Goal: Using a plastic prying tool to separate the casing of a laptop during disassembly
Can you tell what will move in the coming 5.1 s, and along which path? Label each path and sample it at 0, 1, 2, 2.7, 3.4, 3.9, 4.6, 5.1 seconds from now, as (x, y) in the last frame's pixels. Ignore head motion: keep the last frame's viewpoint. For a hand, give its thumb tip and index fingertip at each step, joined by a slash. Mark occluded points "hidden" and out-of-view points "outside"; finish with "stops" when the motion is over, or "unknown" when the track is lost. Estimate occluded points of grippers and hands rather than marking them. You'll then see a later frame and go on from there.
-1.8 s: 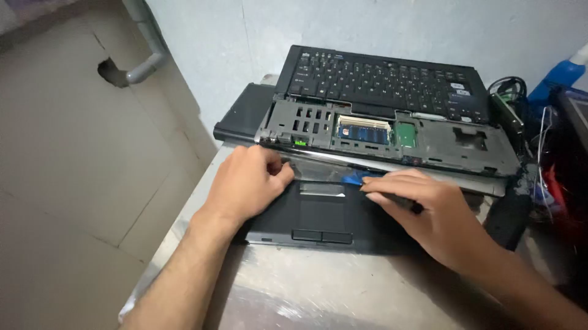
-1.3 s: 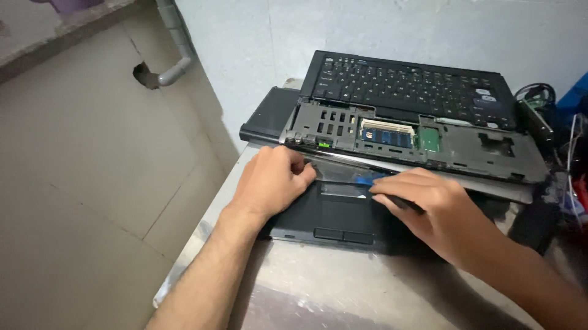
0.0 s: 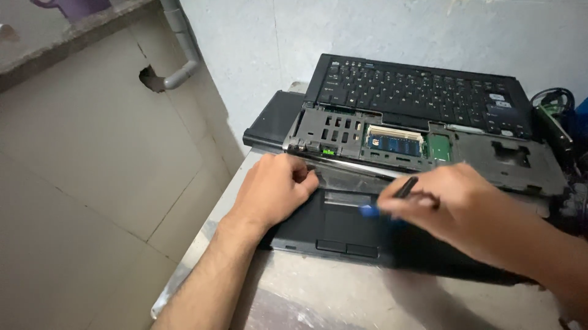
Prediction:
small brush with blue bristles and black handle: (393, 197) (404, 218) (406, 204) (404, 243) (411, 188) (408, 243) (412, 188) (406, 248)
right hand: (388, 216)/(403, 235) (389, 217)/(387, 231) (392, 212)/(393, 235) (401, 264)/(380, 262) (404, 206)/(389, 191) (398, 257)/(381, 265) (403, 190)/(391, 196) (400, 261)/(377, 259)

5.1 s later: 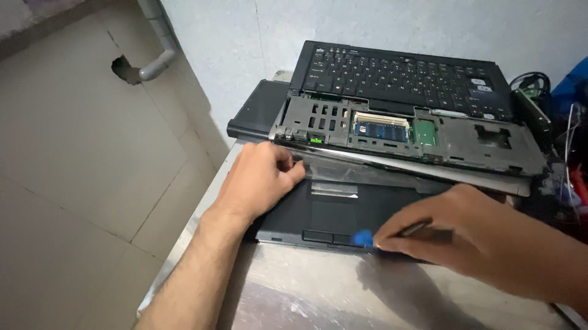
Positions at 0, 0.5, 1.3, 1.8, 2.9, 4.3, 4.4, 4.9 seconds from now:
small brush with blue bristles and black handle: (394, 233) (414, 177) (405, 227) (411, 188) (415, 196) (406, 189) stops
right hand: (389, 246)/(367, 246) (408, 181)/(398, 185) (397, 225)/(386, 236) (401, 197)/(393, 184) (408, 197)/(396, 202) (402, 199)/(391, 191) (404, 204)/(396, 201) (404, 201)/(392, 194)

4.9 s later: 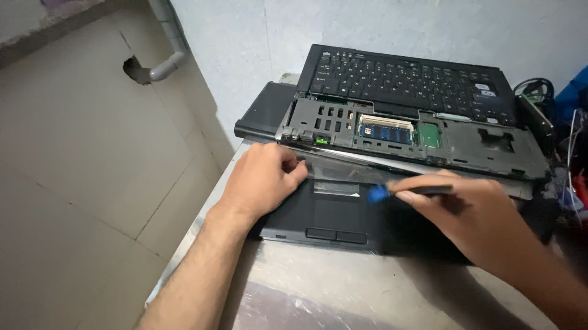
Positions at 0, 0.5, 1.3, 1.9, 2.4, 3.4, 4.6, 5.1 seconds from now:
small brush with blue bristles and black handle: (412, 191) (412, 191) (400, 199) (394, 195) (391, 191) (400, 215) (403, 197) (395, 205)
black laptop palm rest panel with touchpad: (340, 213) (340, 213) (337, 210) (329, 205) (330, 209) (327, 209) (329, 207) (325, 203)
left hand: (300, 165)/(285, 183) (301, 166)/(291, 181) (300, 165)/(288, 179) (291, 154)/(284, 169) (305, 162)/(297, 167) (302, 159)/(291, 180) (302, 158)/(293, 178) (298, 151)/(287, 172)
right hand: (406, 201)/(394, 194) (410, 198)/(391, 190) (399, 206)/(389, 199) (386, 197)/(378, 184) (384, 195)/(378, 185) (397, 224)/(381, 219) (398, 211)/(388, 194) (397, 214)/(378, 207)

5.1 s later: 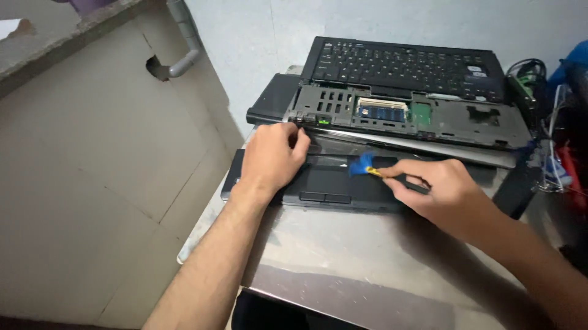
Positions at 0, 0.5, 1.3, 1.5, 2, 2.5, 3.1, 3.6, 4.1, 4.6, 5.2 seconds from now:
small brush with blue bristles and black handle: (390, 177) (396, 173) (396, 173) (394, 181) (392, 191) (389, 172) (401, 160) (399, 146) (387, 157) (383, 132) (385, 132)
left hand: (303, 132)/(294, 152) (303, 133)/(292, 155) (300, 137)/(294, 154) (299, 138)/(290, 157) (293, 127)/(283, 147) (324, 80)/(307, 118) (423, 149)/(407, 145) (399, 122)/(395, 124) (386, 122)/(379, 132) (385, 125)/(375, 125) (389, 122)/(385, 126)
right hand: (392, 184)/(376, 180) (396, 178)/(382, 172) (396, 182)/(384, 168) (394, 190)/(373, 179) (392, 199)/(378, 190) (392, 180)/(386, 175) (411, 176)/(403, 167) (401, 176)/(393, 146) (388, 233)/(401, 157) (388, 234)/(396, 169) (386, 231)/(393, 165)

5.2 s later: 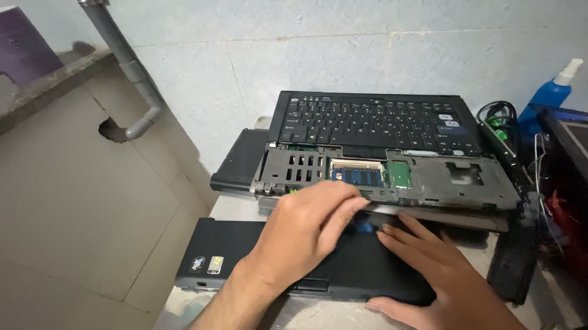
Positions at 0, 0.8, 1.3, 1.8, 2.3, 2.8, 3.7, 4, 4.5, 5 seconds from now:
small brush with blue bristles and black handle: (358, 213) (345, 219) (346, 213) (352, 253) (337, 211) (345, 205) (337, 203) (349, 209) (358, 245) (342, 209)
black laptop palm rest panel with touchpad: (304, 259) (304, 256) (302, 257) (302, 253) (300, 249) stops
left hand: (360, 202)/(357, 203) (352, 191)/(339, 201) (362, 205)/(356, 205) (375, 219)/(353, 239) (345, 185)/(334, 189) (354, 195)/(348, 194) (345, 185)/(329, 193) (365, 203)/(355, 204) (377, 216)/(362, 233) (349, 188)/(339, 189)
right hand: (376, 305)/(374, 227) (375, 305)/(378, 228) (376, 304)/(381, 224) (379, 301)/(385, 223) (375, 297)/(380, 222) (374, 299)/(381, 221) (374, 295)/(378, 221) (375, 297)/(385, 214) (371, 296)/(382, 206) (379, 295)/(382, 217)

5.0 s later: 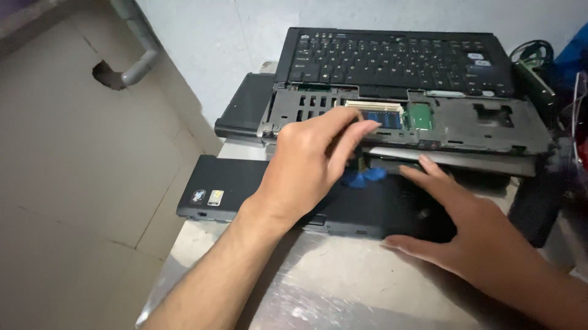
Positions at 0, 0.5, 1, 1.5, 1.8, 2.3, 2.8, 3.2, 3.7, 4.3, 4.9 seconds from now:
small brush with blue bristles and black handle: (361, 152) (383, 155) (371, 202) (364, 157) (380, 149) (385, 154) (382, 152) (377, 159) (373, 161) (391, 174) (386, 181)
black laptop palm rest panel with touchpad: (311, 196) (310, 198) (311, 196) (315, 191) (314, 192) (287, 205) (277, 207) (273, 208) (272, 206) stops
left hand: (370, 128)/(359, 130) (395, 149)/(393, 147) (398, 158)/(364, 183) (374, 127)/(364, 137) (390, 146)/(385, 139) (395, 144)/(389, 142) (394, 148)/(388, 141) (391, 144)/(388, 143) (389, 139)/(381, 141) (414, 166)/(424, 171) (424, 172)/(424, 167)
right hand: (390, 244)/(398, 168) (388, 246)/(400, 168) (392, 246)/(402, 169) (389, 243)/(395, 176) (389, 242)/(400, 168) (385, 242)/(409, 166) (401, 245)/(395, 209) (396, 250)/(389, 215) (397, 252)/(387, 221) (402, 251)/(386, 222) (402, 238)/(392, 215)

